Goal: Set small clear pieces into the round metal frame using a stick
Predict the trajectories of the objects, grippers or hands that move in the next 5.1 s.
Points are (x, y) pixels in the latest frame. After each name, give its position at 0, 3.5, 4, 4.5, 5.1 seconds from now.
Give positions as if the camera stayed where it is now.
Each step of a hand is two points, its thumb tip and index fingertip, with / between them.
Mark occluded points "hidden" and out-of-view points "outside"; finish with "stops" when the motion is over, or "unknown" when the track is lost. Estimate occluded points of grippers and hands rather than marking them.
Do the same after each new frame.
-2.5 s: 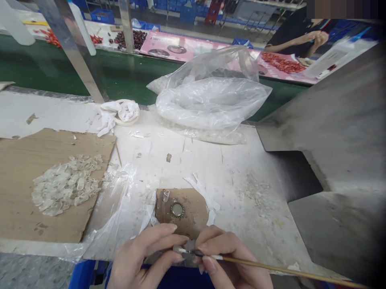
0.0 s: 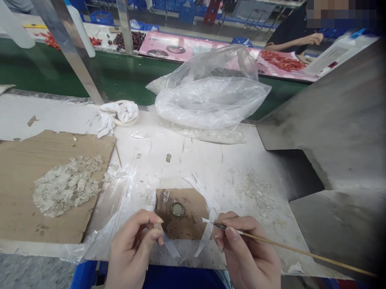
thin wooden stick with white tip: (283, 247) hidden hidden (229, 226) (218, 238)
left hand: (157, 222)/(161, 224) (94, 163)/(92, 163) (99, 167)/(108, 167) (131, 198)/(137, 196) (141, 209)/(147, 205)

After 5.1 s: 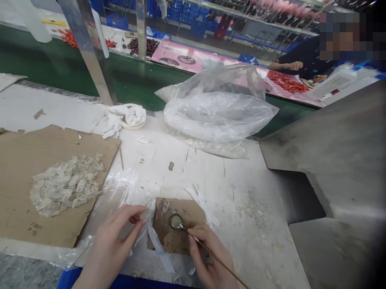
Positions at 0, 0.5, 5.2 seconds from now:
small clear plastic piece: (144, 216) (161, 243) hidden
left hand: (140, 217)/(145, 214) (162, 246)/(172, 241) (158, 250)/outside

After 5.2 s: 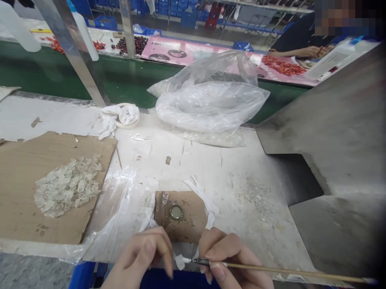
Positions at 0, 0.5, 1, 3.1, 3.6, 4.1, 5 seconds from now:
thin wooden stick with white tip: hidden hidden (267, 251) hidden hidden (278, 262) (278, 260)
small clear plastic piece: hidden (177, 269) (182, 270) hidden (177, 271) (175, 265) (172, 258)
left hand: (156, 236)/(164, 284) (176, 258)/(177, 288) (177, 269)/(179, 273) unknown

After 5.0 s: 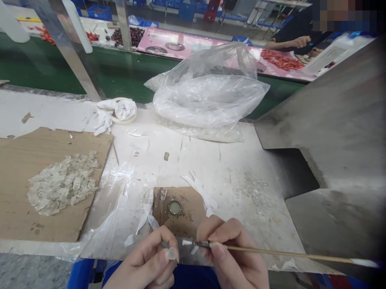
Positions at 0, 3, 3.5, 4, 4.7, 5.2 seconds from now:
thin wooden stick with white tip: (279, 253) (222, 247) (218, 247) (210, 235) (244, 230) (229, 243)
small clear plastic piece: (171, 254) (191, 265) (183, 271) hidden hidden hidden
right hand: (215, 235)/(212, 250) outside/(213, 270) (190, 270)/(206, 267) (196, 262)/(195, 245) (198, 213)/(192, 216) (191, 217)/(185, 221)

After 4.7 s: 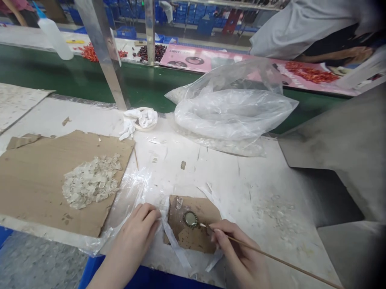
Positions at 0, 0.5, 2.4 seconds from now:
thin wooden stick with white tip: (268, 255) (250, 267) (318, 281)
small clear plastic piece: hidden (164, 227) (182, 254)
left hand: (153, 217)/(161, 222) (159, 225)/(166, 229) (179, 244)/(173, 243)
right hand: (215, 228)/(208, 231) (207, 231)/(201, 235) (235, 251)/(229, 261)

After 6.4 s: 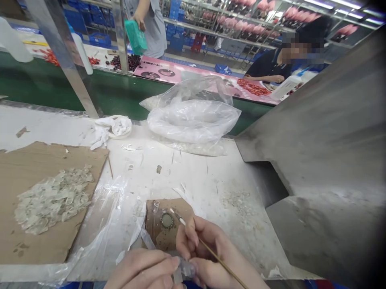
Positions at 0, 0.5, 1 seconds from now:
thin wooden stick with white tip: (214, 254) (206, 258) (220, 248)
right hand: (177, 268)/(194, 244) (178, 275)/(192, 250) (188, 232)/(189, 239)

